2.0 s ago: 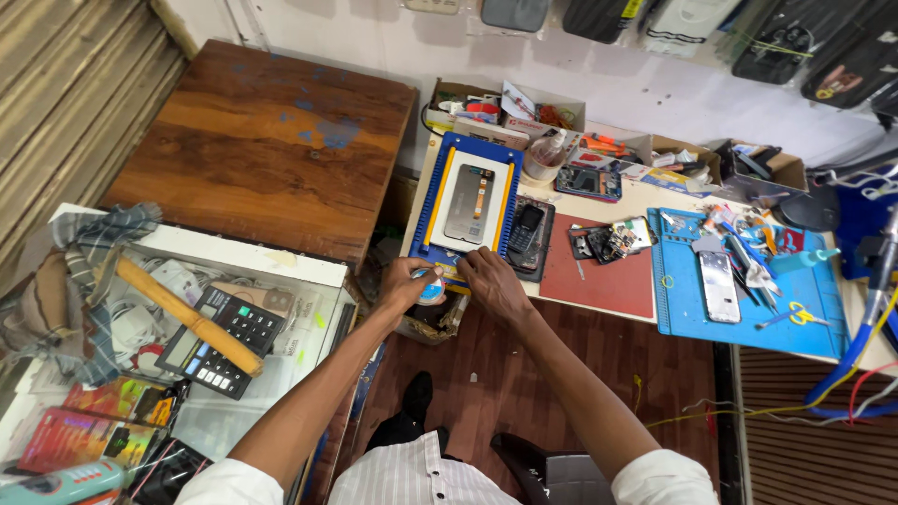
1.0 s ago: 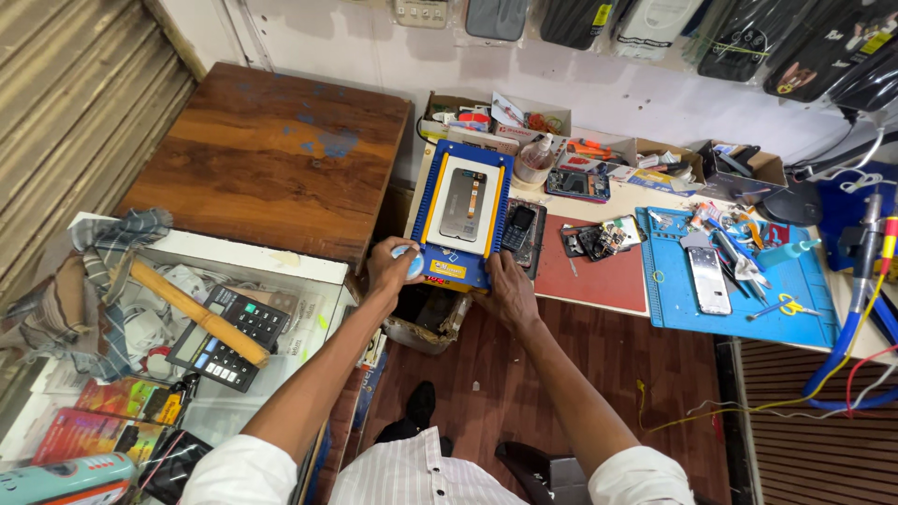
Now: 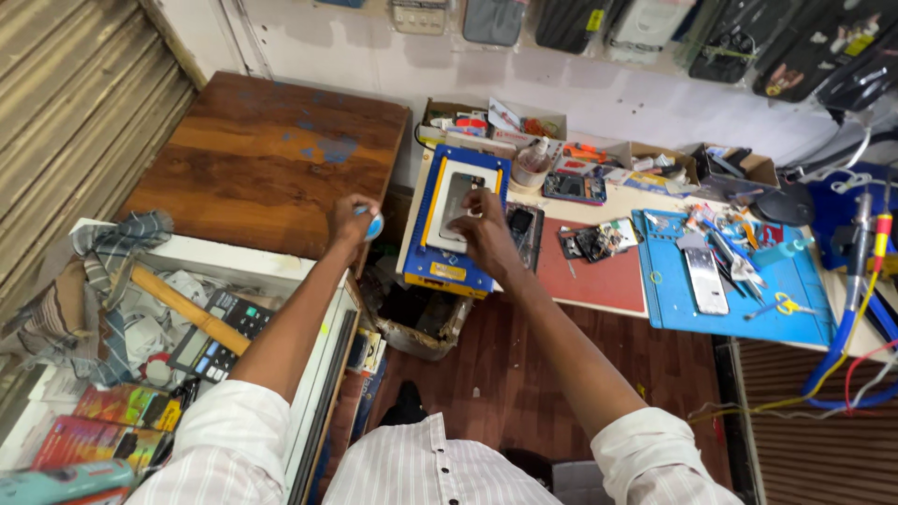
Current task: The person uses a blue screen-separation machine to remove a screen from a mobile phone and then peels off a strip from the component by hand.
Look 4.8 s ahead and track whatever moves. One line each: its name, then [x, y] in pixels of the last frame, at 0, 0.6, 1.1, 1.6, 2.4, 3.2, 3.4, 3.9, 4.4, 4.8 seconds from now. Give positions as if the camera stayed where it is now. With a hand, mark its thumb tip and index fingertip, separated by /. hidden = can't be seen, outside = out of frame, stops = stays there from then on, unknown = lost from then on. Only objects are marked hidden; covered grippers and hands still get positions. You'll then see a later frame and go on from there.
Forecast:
small round blue wire spool: [370, 223] [289, 207] stops
left hand: [376, 209]/[376, 207] [357, 176]/[356, 174] [336, 174]/[342, 172] [428, 205]/[434, 188] [456, 236]/[442, 213] [453, 235]/[438, 209] [454, 229]/[439, 199] [455, 234]/[441, 194] [454, 238]/[430, 181] [450, 236]/[426, 179]
right hand: [457, 230]/[451, 227] [386, 162]/[366, 173] [401, 185]/[398, 182] [472, 207]/[483, 194] [467, 190]/[486, 187] [476, 183]/[482, 173] [475, 194]/[473, 176] [464, 199]/[467, 175] stops

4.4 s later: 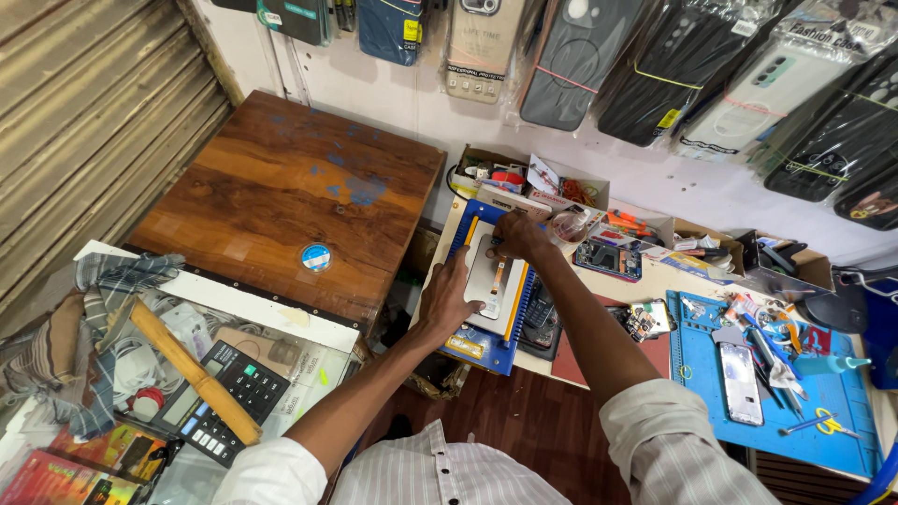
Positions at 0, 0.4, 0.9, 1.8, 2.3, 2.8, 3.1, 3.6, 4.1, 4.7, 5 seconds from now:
phone screen panel with orange flex cable: [488, 278] [488, 278] [489, 276] [483, 224] [491, 229] [498, 239] [518, 236] [526, 246] [498, 259] [504, 270] [506, 270]
left hand: [484, 307]/[467, 245] [480, 305]/[463, 244] [478, 306]/[463, 246] [446, 200]/[497, 204] [457, 202]/[506, 203] [483, 222]/[505, 222] [495, 248]/[492, 232] [496, 229]/[491, 221] [448, 206]/[471, 208] [476, 209]/[501, 203] [473, 209]/[504, 206]
right hand: [494, 256]/[501, 234] [491, 254]/[500, 237] [486, 251]/[500, 235] [490, 279]/[487, 252] [531, 231]/[532, 218] [504, 245]/[509, 245] [519, 244]/[527, 250] [579, 240]/[557, 240] [532, 285]/[524, 273] [502, 281]/[512, 260] [500, 277]/[515, 260]

